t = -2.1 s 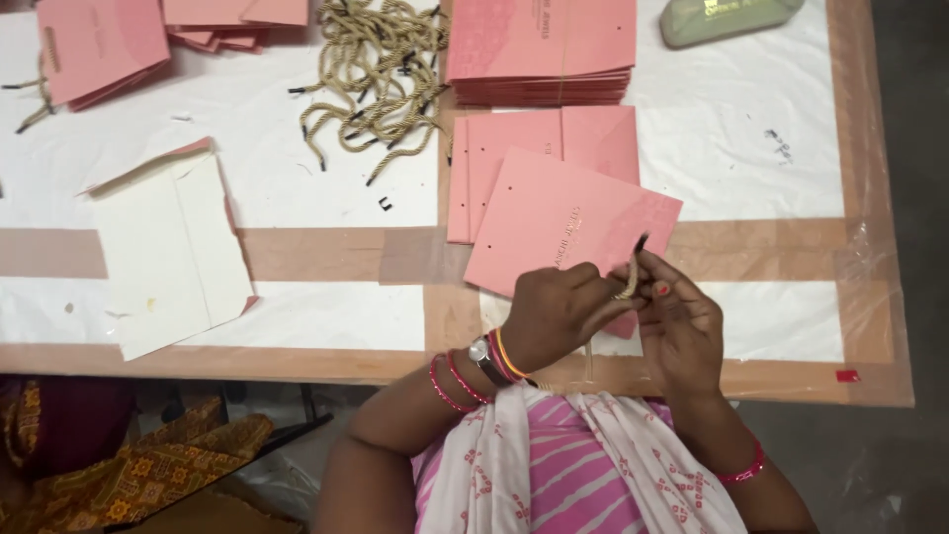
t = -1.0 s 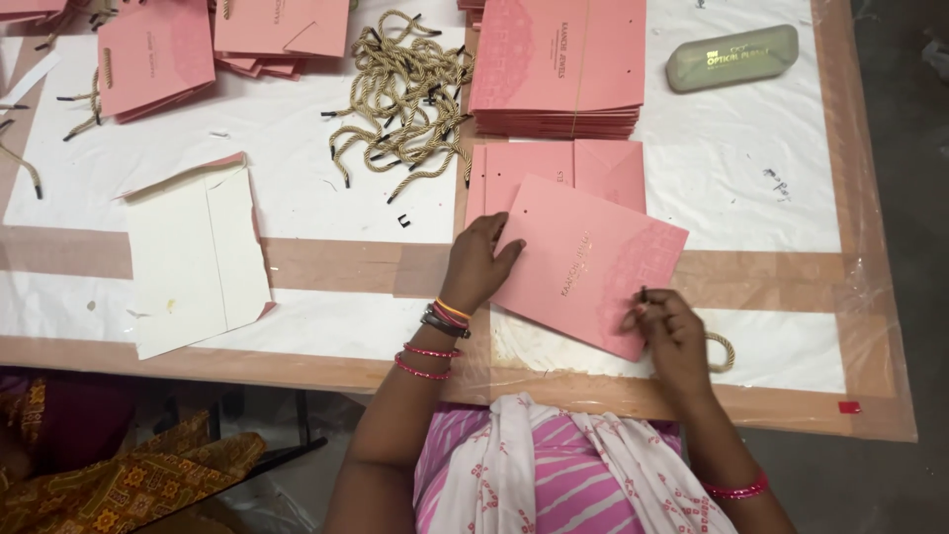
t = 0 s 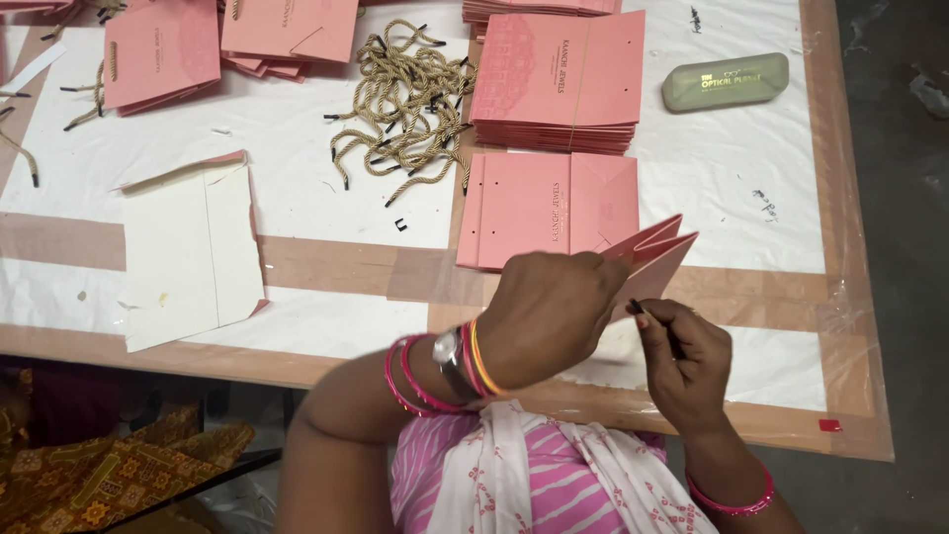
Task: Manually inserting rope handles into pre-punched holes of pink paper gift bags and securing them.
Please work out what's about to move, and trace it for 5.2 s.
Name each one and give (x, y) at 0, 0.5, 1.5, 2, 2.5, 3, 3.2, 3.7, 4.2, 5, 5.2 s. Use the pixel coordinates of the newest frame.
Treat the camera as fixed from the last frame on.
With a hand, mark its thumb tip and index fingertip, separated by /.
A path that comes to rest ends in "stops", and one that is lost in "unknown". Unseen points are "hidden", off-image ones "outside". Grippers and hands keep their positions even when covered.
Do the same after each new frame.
pink paper gift bag: (638, 274) (583, 315) (610, 320) (611, 323) (617, 315) (580, 337) (581, 338) (577, 347) (587, 349) (611, 344) (602, 330)
gold rope handle with black tips: (636, 309) (619, 267) (634, 294) (628, 288) (619, 296) (609, 304) (617, 312) (637, 332) (659, 355) (626, 294) (623, 291)
left hand: (608, 300)/(602, 285) (588, 267)/(593, 250) (625, 303)/(617, 294) (613, 301)/(623, 285) (606, 325)/(616, 300) (580, 307)/(615, 280) (591, 314)/(619, 293) (593, 311)/(594, 302) (618, 328)/(616, 313) (557, 253)/(553, 207) (575, 408)/(574, 358)
right hand: (643, 313)/(637, 309) (626, 271)/(628, 273) (639, 303)/(629, 319) (633, 294)/(632, 302) (631, 306)/(632, 329) (614, 309)/(616, 306) (608, 302)/(617, 303) (592, 341)/(611, 302) (626, 363)/(610, 323) (654, 344)/(636, 322) (632, 324)/(636, 300)

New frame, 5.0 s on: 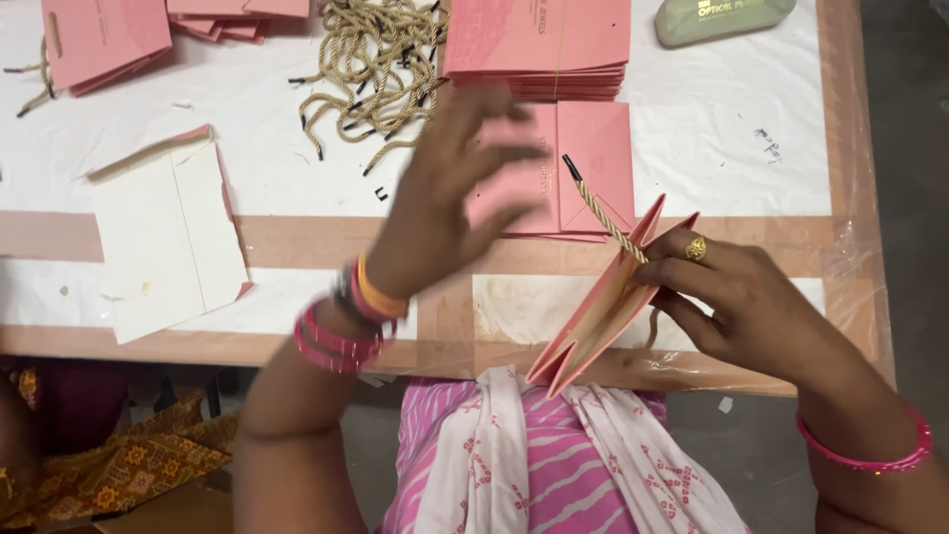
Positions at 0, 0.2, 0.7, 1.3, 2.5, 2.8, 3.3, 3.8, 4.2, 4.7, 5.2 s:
pink paper gift bag: (611, 304) (600, 292) (578, 274) (571, 263) (594, 274) (595, 274) (597, 273) (599, 274) (600, 275) (591, 271) (609, 276)
gold rope handle with black tips: (629, 248) (625, 245) (602, 243) (597, 271) (627, 248) (628, 248) (630, 249) (631, 253) (632, 256) (616, 249) (636, 260)
left hand: (546, 210)/(539, 158) (575, 372)/(572, 321) (531, 287)/(520, 277) (525, 295)/(518, 268) (578, 337)/(584, 299) (578, 337)/(582, 304) (574, 339)/(583, 302) (560, 363)/(586, 303) (568, 369)/(584, 306) (564, 390)/(582, 309) (566, 358)/(571, 323)
right hand: (660, 300)/(639, 277) (635, 280)/(638, 254) (668, 377)/(618, 346) (607, 429)/(586, 415) (594, 336)/(602, 329) (595, 336)/(603, 329) (594, 343)/(604, 344) (594, 347)/(612, 355) (590, 347)/(609, 360) (579, 339)/(587, 332) (580, 344)/(590, 337)

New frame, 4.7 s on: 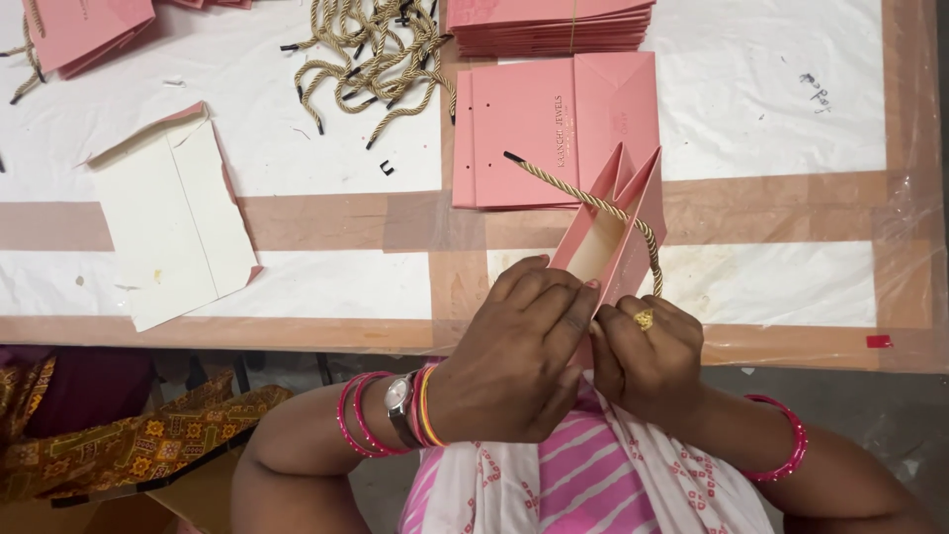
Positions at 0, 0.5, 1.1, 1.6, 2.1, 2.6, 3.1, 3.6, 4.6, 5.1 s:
pink paper gift bag: (605, 249) (626, 255) (610, 254) (603, 256) (605, 251) (621, 271) (647, 268) (662, 295) (635, 291) (623, 286)
gold rope handle with black tips: (635, 221) (658, 233) (637, 230) (625, 231) (636, 242) (651, 250) (682, 267) (707, 273) (678, 273) (650, 240)
left hand: (576, 377)/(595, 292) (577, 346)/(582, 309) (569, 362)/(585, 307) (555, 361)/(583, 309) (560, 339)/(572, 320) (585, 330)/(586, 315) (595, 340)/(584, 333) (550, 265)/(543, 257) (585, 243)/(580, 160) (597, 259)/(594, 213)
right hand: (594, 319)/(602, 312) (595, 325)/(606, 318) (586, 329)/(596, 317) (581, 326)/(587, 319) (581, 349)/(591, 311) (605, 370)/(607, 350) (628, 353)/(606, 340) (637, 388)/(642, 357) (622, 370)/(591, 348) (607, 364)/(617, 326)

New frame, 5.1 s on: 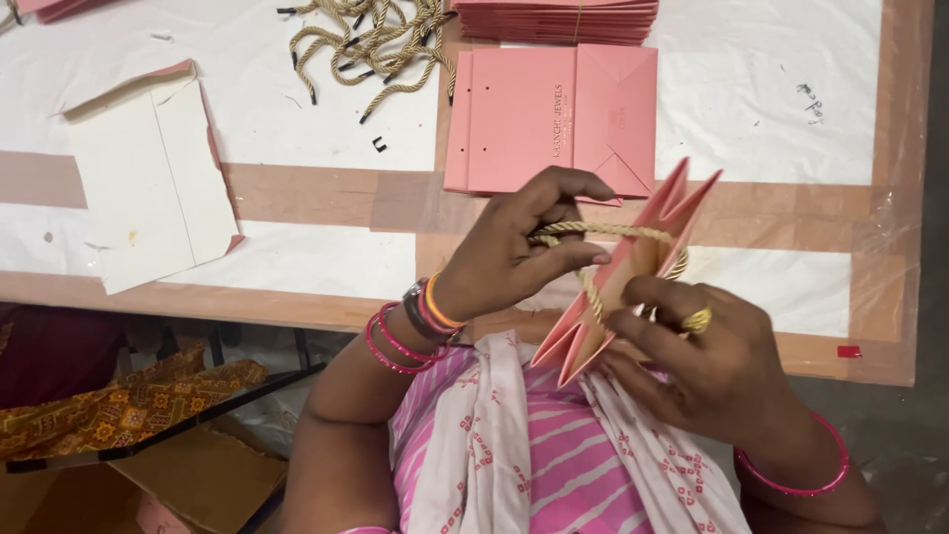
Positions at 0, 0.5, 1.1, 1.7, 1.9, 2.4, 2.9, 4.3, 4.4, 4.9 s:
pink paper gift bag: (626, 279) (618, 271) (578, 240) (656, 219) (626, 211) (622, 206) (622, 206) (615, 211) (621, 207) (619, 202)
gold rope handle with black tips: (652, 236) (558, 293) (522, 196) (553, 111) (568, 106) (575, 99) (575, 99) (499, 156) (503, 155) (505, 166)
gold rope handle with black tips: (402, 89) (402, 89) (402, 89) (402, 89) (402, 89) (439, 150) (625, 311) (662, 260) (656, 252) (648, 239)
left hand: (601, 251)/(601, 205) (486, 199)/(475, 163) (376, 168)/(362, 126) (372, 158)/(357, 137) (376, 120)/(361, 98) (509, 201)/(529, 190) (604, 294)/(617, 283) (577, 225)/(596, 197) (574, 231)/(597, 203) (590, 245)/(613, 204)
right hand: (601, 357)/(615, 319) (595, 370)/(598, 313) (558, 349)/(576, 250) (802, 238)/(798, 226) (738, 240)/(753, 218) (632, 291)/(671, 236) (637, 310)/(627, 288) (642, 240)/(651, 236) (635, 230)/(646, 230) (635, 222)/(641, 232)

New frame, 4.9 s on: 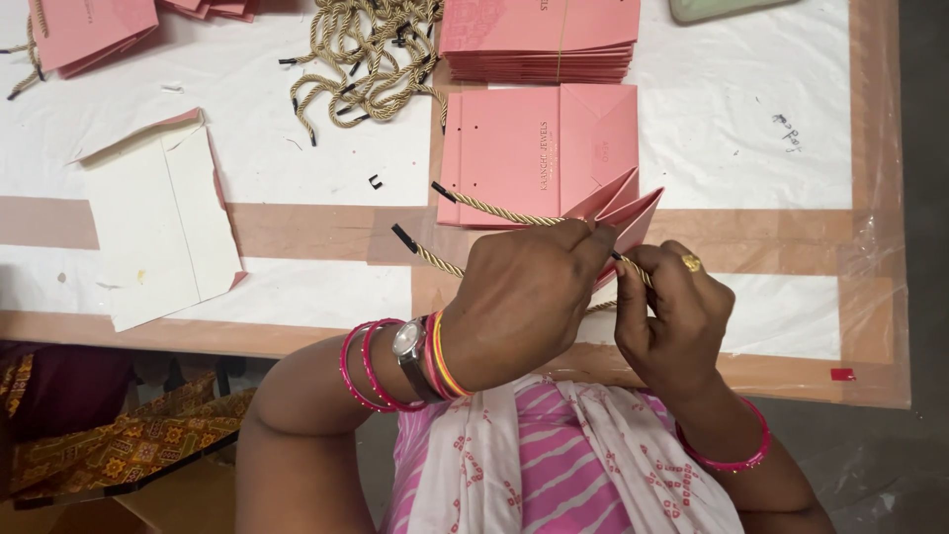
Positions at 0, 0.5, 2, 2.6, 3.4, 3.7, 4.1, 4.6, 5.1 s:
pink paper gift bag: (608, 237) (613, 240) (571, 250) (574, 251) (580, 227) (583, 230) (593, 245) (610, 275) (598, 275)
gold rope handle with black tips: (497, 212) (504, 224) (470, 189) (467, 213) (471, 237) (470, 238) (472, 225) (480, 222) (527, 267)
gold rope handle with black tips: (638, 271) (630, 275) (611, 244) (605, 245) (614, 258) (607, 276) (650, 246) (664, 307) (656, 255)
left hand: (582, 279)/(601, 240) (598, 277)/(607, 247) (575, 249)/(589, 216) (576, 261)/(590, 229) (586, 271)/(590, 220) (590, 273)/(603, 215) (607, 258)/(621, 222) (650, 249)/(645, 242) (604, 165)/(606, 168)
right hand: (625, 255)/(631, 264) (623, 262)/(623, 265) (609, 240)/(612, 245) (604, 244)/(612, 246) (595, 245)/(588, 255) (601, 243)/(596, 240) (622, 251)/(638, 223) (655, 285)/(656, 255) (671, 294)/(662, 273)

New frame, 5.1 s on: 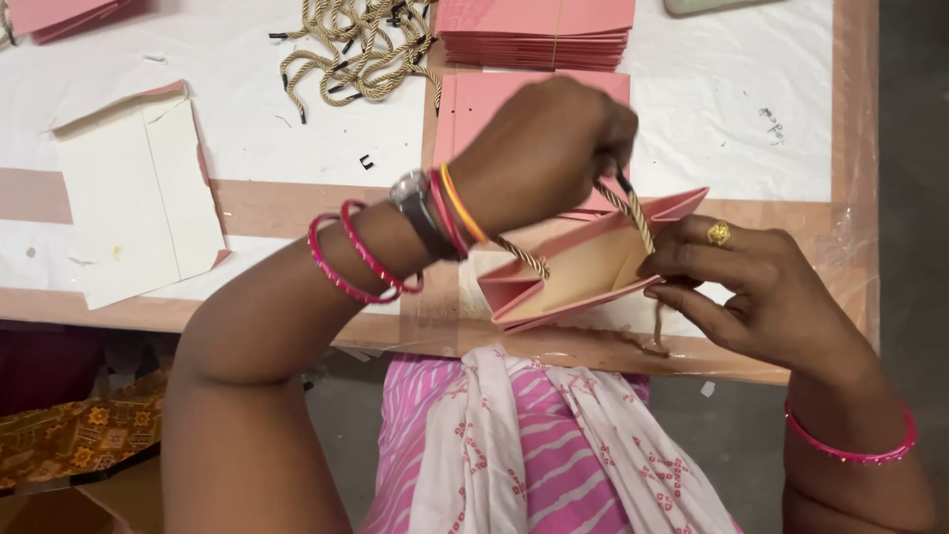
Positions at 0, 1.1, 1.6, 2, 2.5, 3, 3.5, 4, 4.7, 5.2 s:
pink paper gift bag: (590, 270) (569, 246) (581, 270) (577, 271) (593, 262) (602, 264) (593, 262) (593, 260) (587, 261) (585, 263)
gold rope handle with black tips: (522, 258) (524, 166) (531, 199) (523, 204) (534, 215) (539, 220) (533, 224) (534, 227) (526, 223) (519, 225)
gold rope handle with black tips: (648, 249) (616, 246) (650, 282) (615, 247) (633, 248) (642, 253) (622, 251) (616, 250) (615, 252) (624, 251)
left hand: (599, 161)/(601, 163) (520, 250)/(505, 242) (527, 291)/(517, 283) (524, 302)/(518, 290) (555, 334)/(559, 304) (563, 334)/(575, 302) (567, 347)/(572, 297) (562, 337)/(574, 295) (543, 326)/(562, 286) (543, 332)/(570, 302)
right hand: (661, 289)/(653, 267) (658, 347)/(629, 320) (757, 378)/(734, 357) (627, 329)/(622, 315) (580, 326)/(587, 316) (583, 340)/(592, 330) (576, 334)/(584, 334) (577, 333)/(583, 341) (567, 327)/(573, 328) (565, 325)/(573, 318)

